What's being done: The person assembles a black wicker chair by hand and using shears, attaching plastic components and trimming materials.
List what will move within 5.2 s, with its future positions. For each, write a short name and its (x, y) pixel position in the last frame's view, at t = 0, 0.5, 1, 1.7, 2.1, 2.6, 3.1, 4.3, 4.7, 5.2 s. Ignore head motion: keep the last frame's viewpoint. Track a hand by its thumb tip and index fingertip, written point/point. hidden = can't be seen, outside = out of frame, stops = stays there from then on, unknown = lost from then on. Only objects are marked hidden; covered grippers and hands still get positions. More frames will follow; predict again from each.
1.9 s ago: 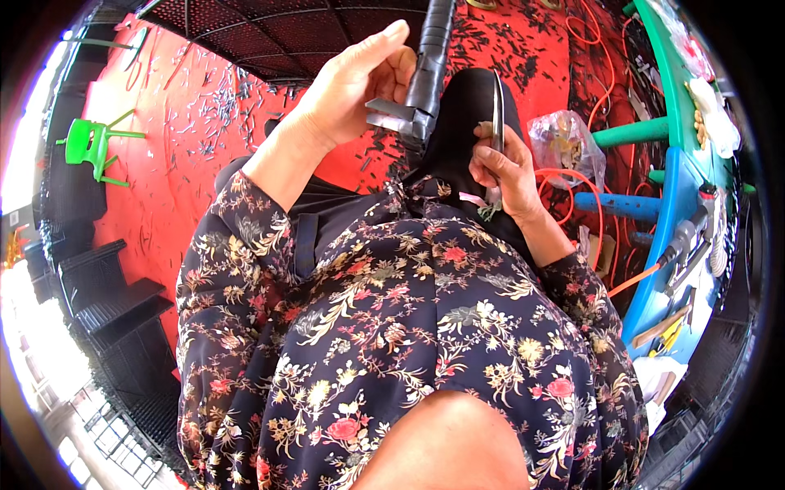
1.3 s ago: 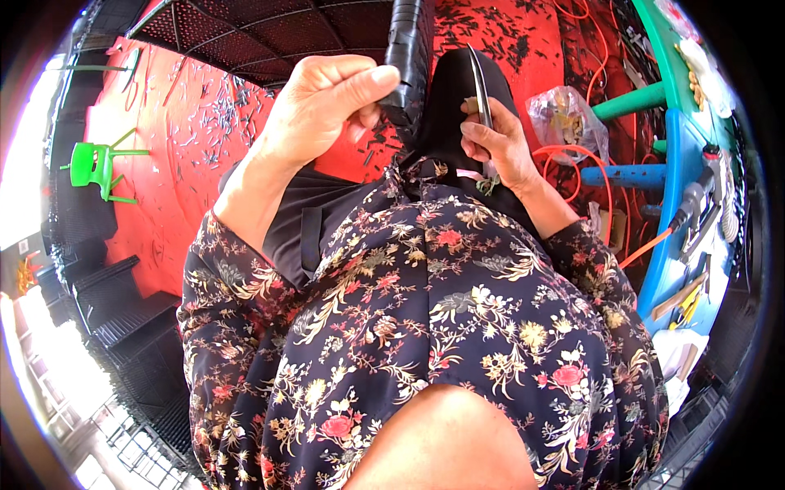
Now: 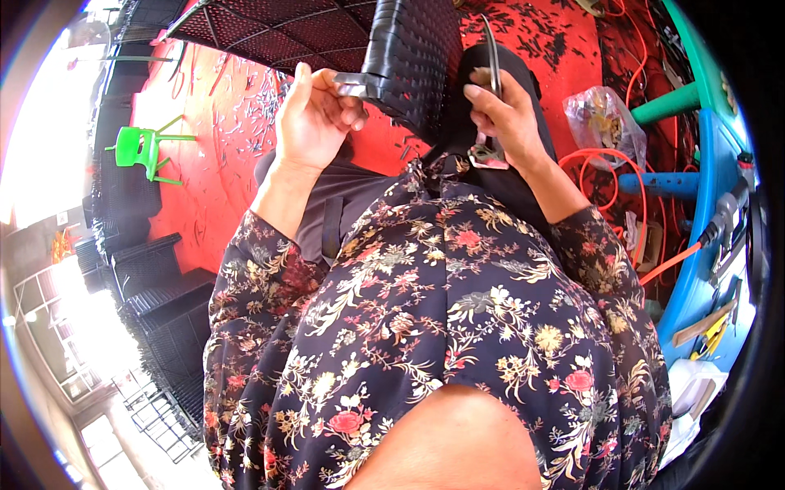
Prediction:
black wicker chair frame: (356, 43) (322, 33) (348, 29) (358, 17) (351, 24) (362, 15) (370, 36) (407, 38) (376, 19) (435, 120)
curved metal weaving blade with ribbon: (493, 80) (487, 79) (517, 73) (723, 177) (703, 151) (674, 87) outside outside outside outside
left hand: (302, 69)/(335, 83) (410, 85)/(354, 64) (398, 77)/(406, 80) (398, 57)/(414, 70) (394, 46)/(407, 61) (403, 44)/(425, 57) (430, 41)/(453, 54) (502, 74)/(485, 42) (467, 64)/(472, 49) (467, 78)/(469, 81)
right hand: (467, 89)/(472, 83) (463, 93)/(465, 82) (501, 97)/(497, 84) (712, 170)/(718, 151) (697, 166)/(699, 152) (646, 101)/(635, 80) (449, 41)/(414, 7) (493, 25)/outside (479, 22)/outside (490, 52)/outside

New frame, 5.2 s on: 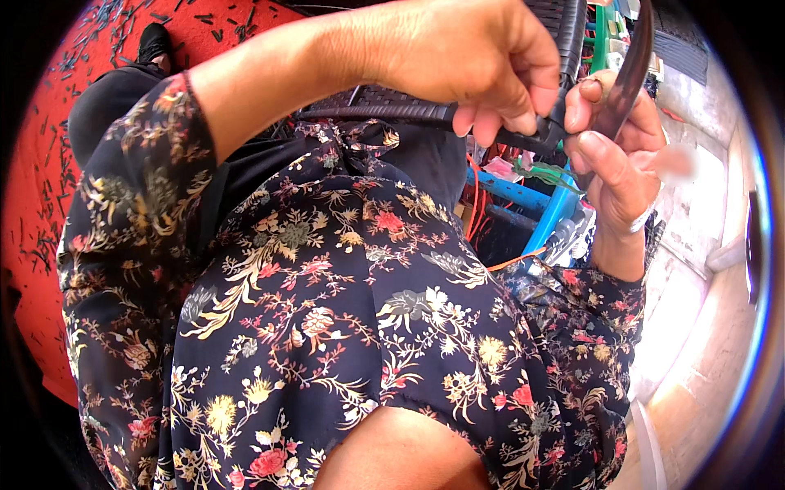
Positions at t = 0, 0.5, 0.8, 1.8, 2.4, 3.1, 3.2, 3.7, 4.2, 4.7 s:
black wicker chair frame: (429, 104) (470, 2) (441, 23) (455, 21) (477, 7) (447, 12) (446, 10) (431, 11) (434, 16) (434, 28)
curved metal weaving blade with ribbon: (617, 104) (543, 85) (544, 108) (640, 91) (651, 187) (665, 163) (664, 157) (655, 165) (640, 157) (606, 154)
left hand: (537, 121)/(536, 125) (519, 136)/(524, 113) (505, 152)/(504, 112) (564, 138)/(575, 106) (586, 142)/(587, 107) (576, 130)/(578, 98) (577, 127)/(578, 95) (569, 121)/(568, 89) (565, 130)/(564, 101) (556, 136)/(552, 113)
right hand: (581, 138)/(589, 77) (568, 139)/(558, 90) (556, 142)/(551, 116) (607, 121)/(609, 101) (673, 228)/(668, 192) (694, 193)/(686, 164) (696, 195)/(680, 150) (680, 194)/(653, 146) (666, 185)/(638, 145) (641, 203)/(616, 157)

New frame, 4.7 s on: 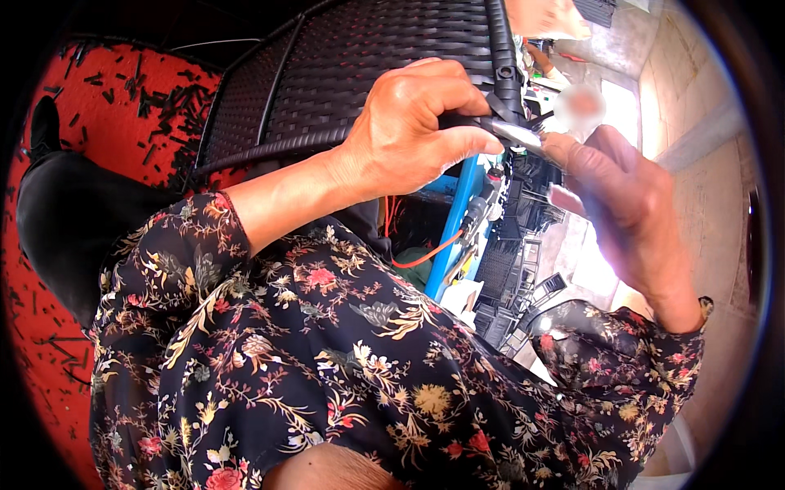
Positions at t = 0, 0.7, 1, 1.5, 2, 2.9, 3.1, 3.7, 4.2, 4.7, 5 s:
black wicker chair frame: (343, 67) (328, 59) (333, 65) (329, 74) (341, 68) (345, 60) (350, 57) (349, 63) (346, 45) (319, 38) (319, 34)
curved metal weaving blade with ribbon: (540, 143) (640, 77) (524, 57) (526, 52) (525, 67) (566, 67) (564, 88) (556, 86) (559, 83) (536, 68) (535, 64)
left hand: (485, 141)/(476, 119) (484, 128)/(468, 109) (483, 130)/(470, 111) (492, 133)/(480, 114) (520, 133)/(506, 112) (502, 124)/(489, 99) (506, 126)/(493, 101) (504, 133)/(493, 107) (489, 108)/(497, 80) (477, 99)/(482, 82) (467, 107)/(477, 80)
right hand: (590, 179)/(549, 142) (600, 101)/(587, 43) (503, 86)/(488, 51) (511, 82)/(492, 59) (541, 110)/(513, 76) (558, 70)/(541, 68) (543, 100)/(529, 62) (519, 113)/(524, 49) (563, 102)/(541, 80) (537, 86)/(513, 78) (516, 72)/(505, 80)

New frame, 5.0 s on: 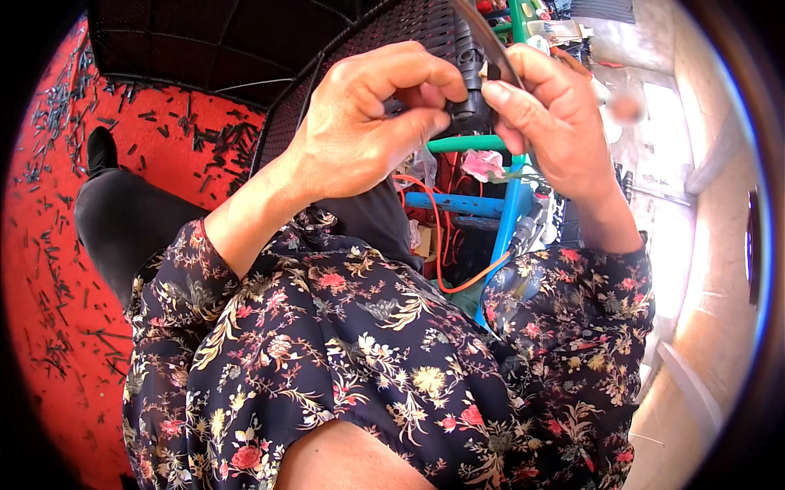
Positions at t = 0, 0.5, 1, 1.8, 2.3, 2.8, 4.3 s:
black wicker chair frame: (300, 80) (266, 42) (202, 3) (150, 39) (104, 45) (93, 45) (73, 69)
curved metal weaving blade with ribbon: (505, 71) (472, 49) (476, 66) (449, 102) (395, 82) (380, 82) (351, 91)
left hand: (446, 126)/(451, 98) (419, 102)/(398, 66) (366, 83)/(344, 35) (330, 113)/(301, 82) (311, 37)/(267, 93) (246, 30)/(263, 62) (195, 16)/(208, 65)
right hand: (485, 83)/(481, 93) (459, 56)/(431, 39) (387, 77)/(392, 46) (383, 100)/(387, 64) (361, 70)/(336, 43) (272, 126)/(312, 53) (316, 57)/(305, 27)

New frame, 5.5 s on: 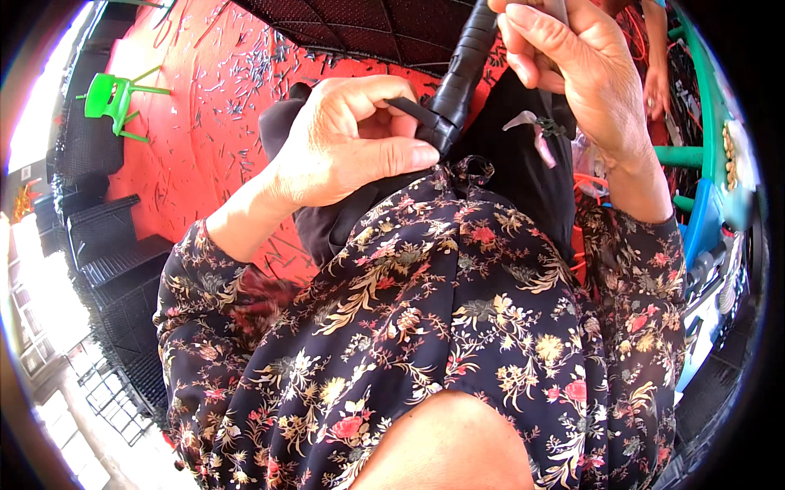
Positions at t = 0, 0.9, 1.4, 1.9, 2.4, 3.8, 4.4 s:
black wicker chair frame: (399, 27) (402, 181) (385, 205) (424, 189) (463, 184) (363, 71) (316, 34)
curved metal weaving blade with ribbon: (554, 31) (450, 9) (482, 207) (582, 152) (713, 152) (314, 107) hidden
left hand: (422, 158)/(403, 145) (438, 352)/(448, 316) (412, 395)/(412, 378) (426, 388)/(432, 360) (419, 404)/(438, 356) (261, 166)/(252, 166) (268, 81)/(273, 79)
right hand: (519, 5)/(499, 9) (402, 23)/(391, 1) (358, 62)/(391, 7) outside outside/(576, 10) (340, 92)/(314, 90) (300, 33)/(291, 34)

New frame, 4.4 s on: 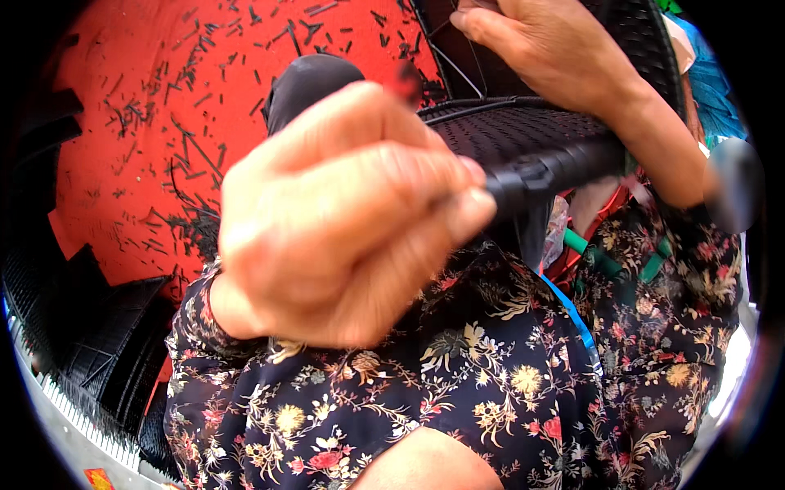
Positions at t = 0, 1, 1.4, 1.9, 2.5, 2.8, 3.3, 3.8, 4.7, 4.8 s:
black wicker chair frame: (527, 113) outside outside outside hidden hidden outside outside hidden hidden
curved metal weaving blade with ribbon: hidden hidden hidden hidden (593, 192) (534, 213) (601, 137) (663, 9) (616, 311) (611, 312)
left hand: (460, 202)/(452, 171) outside/(402, 4) outside (615, 12)/(622, 37) unknown

